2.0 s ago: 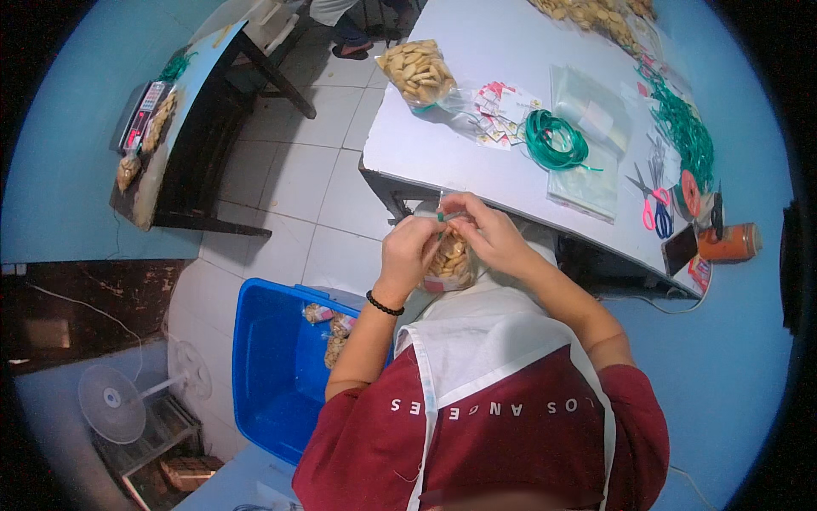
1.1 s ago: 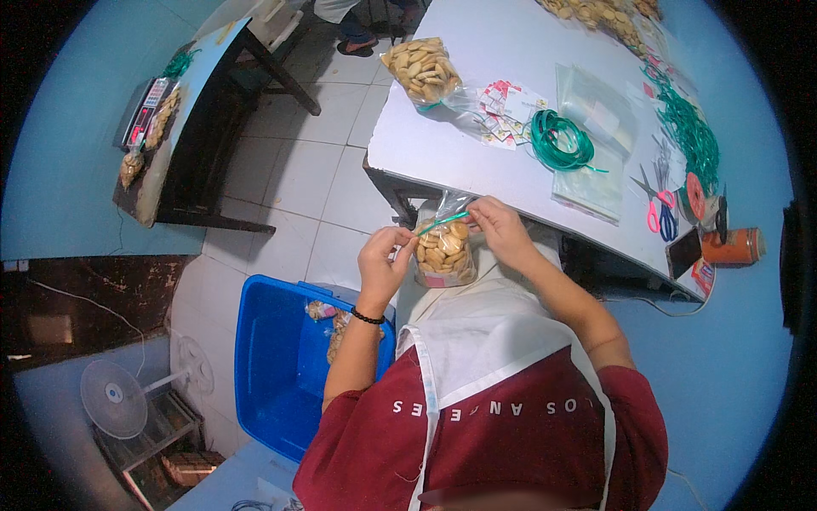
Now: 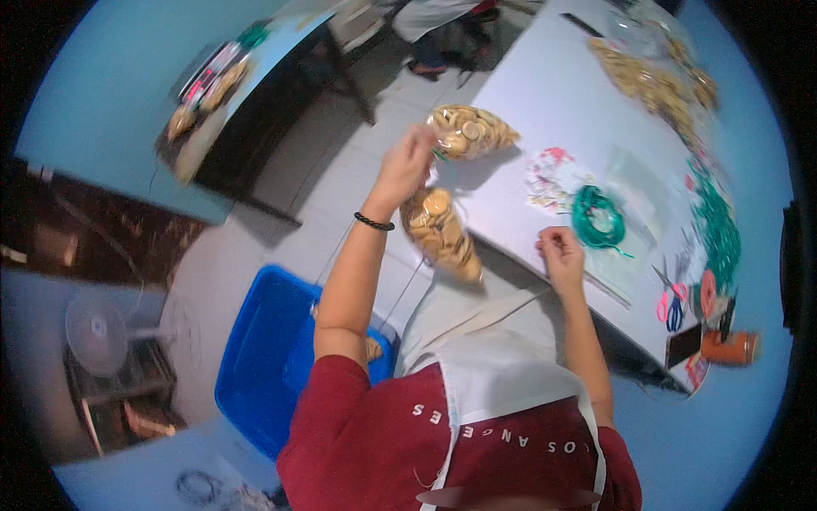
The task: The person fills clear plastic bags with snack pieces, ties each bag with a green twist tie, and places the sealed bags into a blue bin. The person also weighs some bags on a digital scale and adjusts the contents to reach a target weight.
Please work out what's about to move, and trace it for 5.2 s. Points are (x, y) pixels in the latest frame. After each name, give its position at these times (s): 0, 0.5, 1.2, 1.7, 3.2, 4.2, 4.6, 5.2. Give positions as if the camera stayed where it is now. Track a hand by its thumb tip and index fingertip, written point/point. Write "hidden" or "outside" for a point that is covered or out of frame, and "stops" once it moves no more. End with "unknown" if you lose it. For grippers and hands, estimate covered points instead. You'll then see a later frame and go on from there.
clear bag of round snacks: (440, 233) (276, 353) hidden hidden hidden hidden hidden hidden
clear bag of round snacks: (470, 133) (275, 306) hidden hidden hidden hidden hidden hidden
clear bag of round snacks: (619, 68) (619, 68) (619, 68) (619, 68) (518, 207) (472, 306) (474, 301) (492, 313)
left hand: (434, 144)/(434, 149) (289, 302)/(285, 298) (335, 273)/(322, 269) (491, 208)/(490, 182) (525, 310)/(503, 185) (481, 316)/(492, 266) (496, 277)/(490, 283) (513, 297)/(511, 288)
right hand: (544, 237)/(543, 235) (553, 231)/(552, 228) (539, 241)/(541, 241) (607, 120)/(611, 118) (507, 308)/(532, 211) (475, 298)/(472, 278) (573, 246)/(580, 242) (563, 265)/(570, 256)

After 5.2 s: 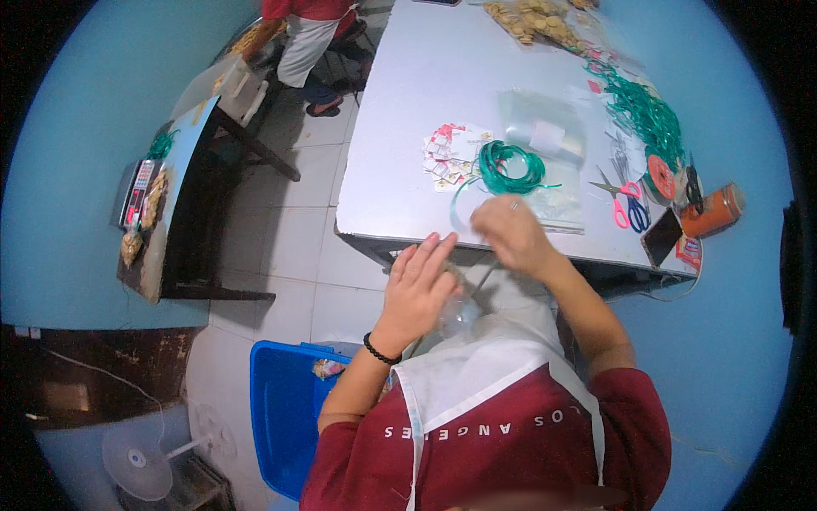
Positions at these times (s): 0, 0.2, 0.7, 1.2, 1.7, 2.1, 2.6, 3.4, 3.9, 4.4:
clear bag of round snacks: (449, 301) (446, 273) (459, 286) (434, 229) (391, 270) (425, 301) stops
green twist tie: (457, 202) (468, 230) (466, 201) (453, 192) (432, 251) (422, 276) (417, 275) (413, 274) (409, 273) hidden
left hand: (451, 280)/(445, 273) (445, 251)/(437, 247) (442, 188)/(434, 205) (412, 172)/(404, 185) (422, 282)/(407, 270) (408, 279)/(402, 274) (393, 252)/(395, 257) (420, 281)/(412, 275) (410, 280)/(403, 283) (406, 270)/(402, 274)
right hand: (484, 229)/(485, 218) (484, 233)/(488, 232) (477, 195)/(491, 212) (462, 199)/(483, 212) (439, 279)/(446, 275) (437, 285)/(446, 284) (439, 284)/(445, 284) (422, 292)/(417, 288) (424, 280)/(419, 273) (417, 265)/(408, 262)

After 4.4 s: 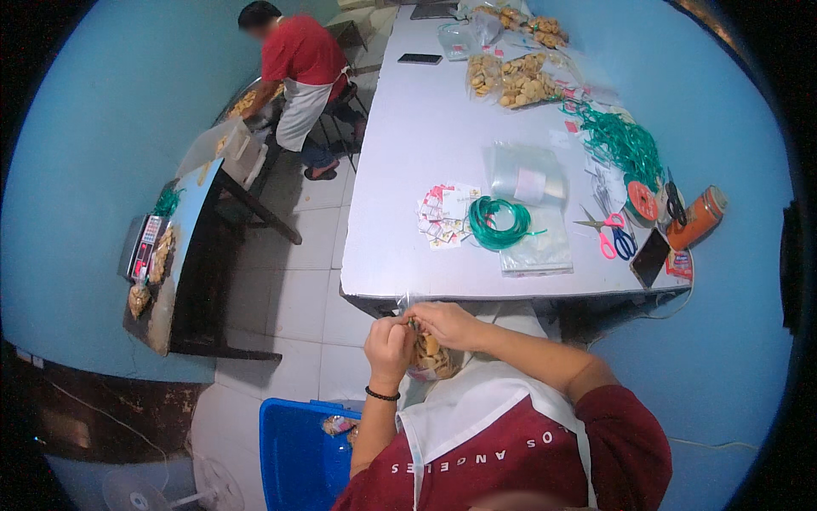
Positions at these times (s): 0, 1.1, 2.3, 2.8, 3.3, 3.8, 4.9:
clear bag of round snacks: (433, 354) (435, 354) (427, 361) (424, 366) (424, 357) (293, 418) hidden
green twist tie: hidden hidden hidden hidden (418, 333) (313, 406) hidden
left hand: (409, 326)/(405, 329) (411, 335)/(408, 329) (402, 341)/(401, 342) (401, 351)/(401, 350) (401, 366)/(399, 365) (312, 429)/(311, 425) (376, 267)/(353, 254)
right hand: (418, 321)/(410, 319) (415, 332)/(415, 325) (414, 335)/(403, 328) (413, 342)/(404, 334) (426, 325)/(423, 320) (443, 268)/(441, 261) (452, 293)/(447, 284)

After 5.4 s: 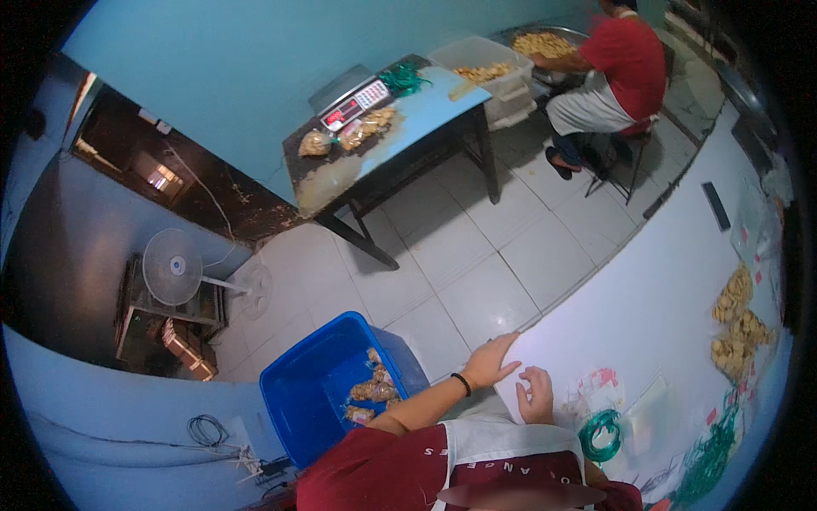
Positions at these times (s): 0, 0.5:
left hand: (517, 364)/(515, 333) (439, 349)/(442, 338)
right hand: (521, 387)/(523, 377) (525, 338)/(533, 331)

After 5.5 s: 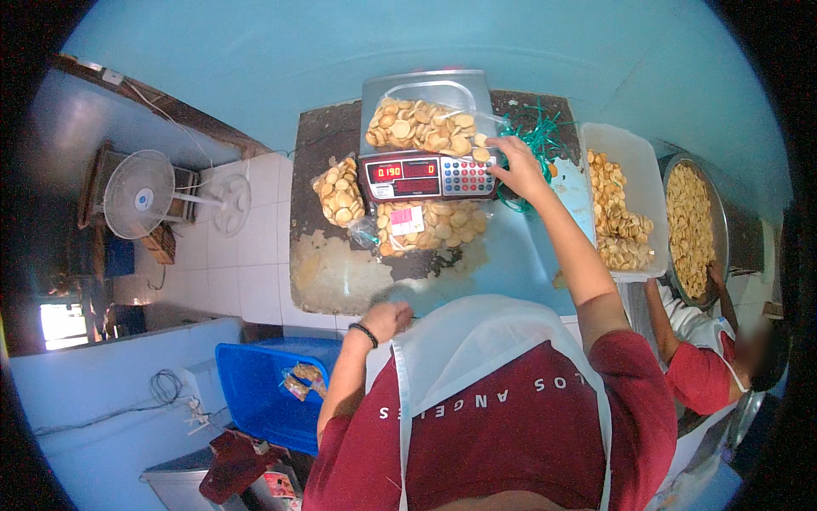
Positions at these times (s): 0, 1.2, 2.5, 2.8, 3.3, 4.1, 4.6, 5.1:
clear bag of round snacks: (425, 129) (430, 127) (433, 243) (419, 267) (401, 279) (445, 273) (516, 246) (454, 257)
clear bag of round snacks: (627, 226) (627, 226) (643, 232) (584, 134) (431, 121) (439, 124) (536, 210) (448, 219)
left hand: (409, 315)/(406, 316) (407, 274)/(403, 239) (378, 225)/(392, 222) (374, 255)/(388, 254) (363, 270)/(376, 272) (424, 258)/(429, 249) (476, 206)/(482, 211) (398, 234)/(404, 237)
right hand: (495, 166)/(491, 140) (519, 140)/(509, 138) (637, 212)/(638, 212) (602, 105)/(598, 103) (517, 130)/(515, 131) (489, 160)/(484, 150) (637, 184)/(644, 178) (649, 189)/(652, 191)

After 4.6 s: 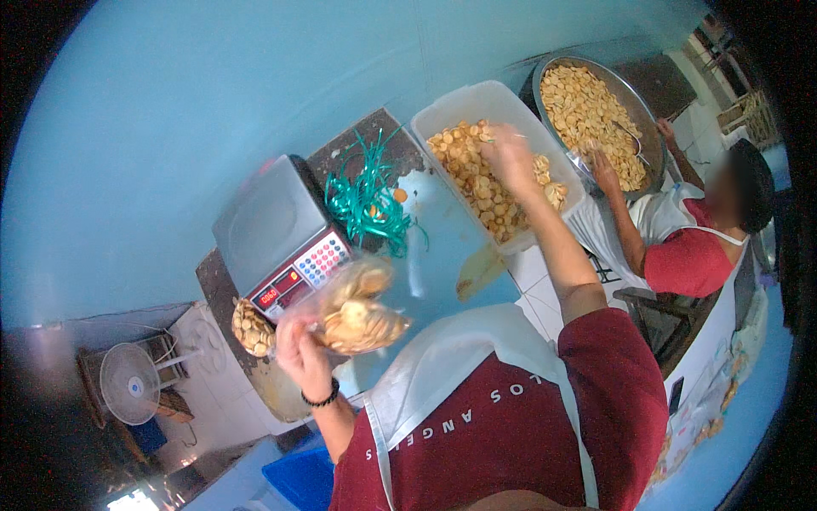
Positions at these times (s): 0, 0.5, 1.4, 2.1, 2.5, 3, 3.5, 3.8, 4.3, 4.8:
clear bag of round snacks: (360, 328) (317, 367) (335, 419) (356, 406) (382, 380) (380, 404) (380, 437) (378, 443) stops
clear bag of round snacks: (361, 284) (300, 336) (325, 395) (348, 392) (391, 348) (383, 363) (381, 399) (373, 407) (370, 417) (386, 414)
clear bag of round snacks: (495, 193) (504, 176) (272, 267) (273, 315) (382, 317) (347, 349) (351, 393) (344, 404) (342, 412) (358, 406)
clear bag of round snacks: (550, 197) (550, 197) (550, 197) (550, 197) (550, 197) (542, 222) (317, 246) (309, 263) (317, 259) (367, 302)
left hand: (301, 325)/(313, 321) (262, 382)/(273, 375) (303, 410)/(302, 413) (324, 382)/(308, 369) (335, 367)/(332, 359) (319, 405)/(319, 401) (343, 440)/(338, 433) (343, 441)/(341, 436) (346, 443)/(344, 439) (349, 436)/(349, 434)
right hand: (485, 147)/(490, 134) (505, 138)/(511, 136) (348, 224)/(344, 214) (331, 311)/(320, 311) (459, 222)/(454, 205) (562, 193)/(561, 191) (376, 204)/(374, 204) (377, 235)/(374, 226) (407, 253)/(398, 240) (415, 303)/(408, 297)

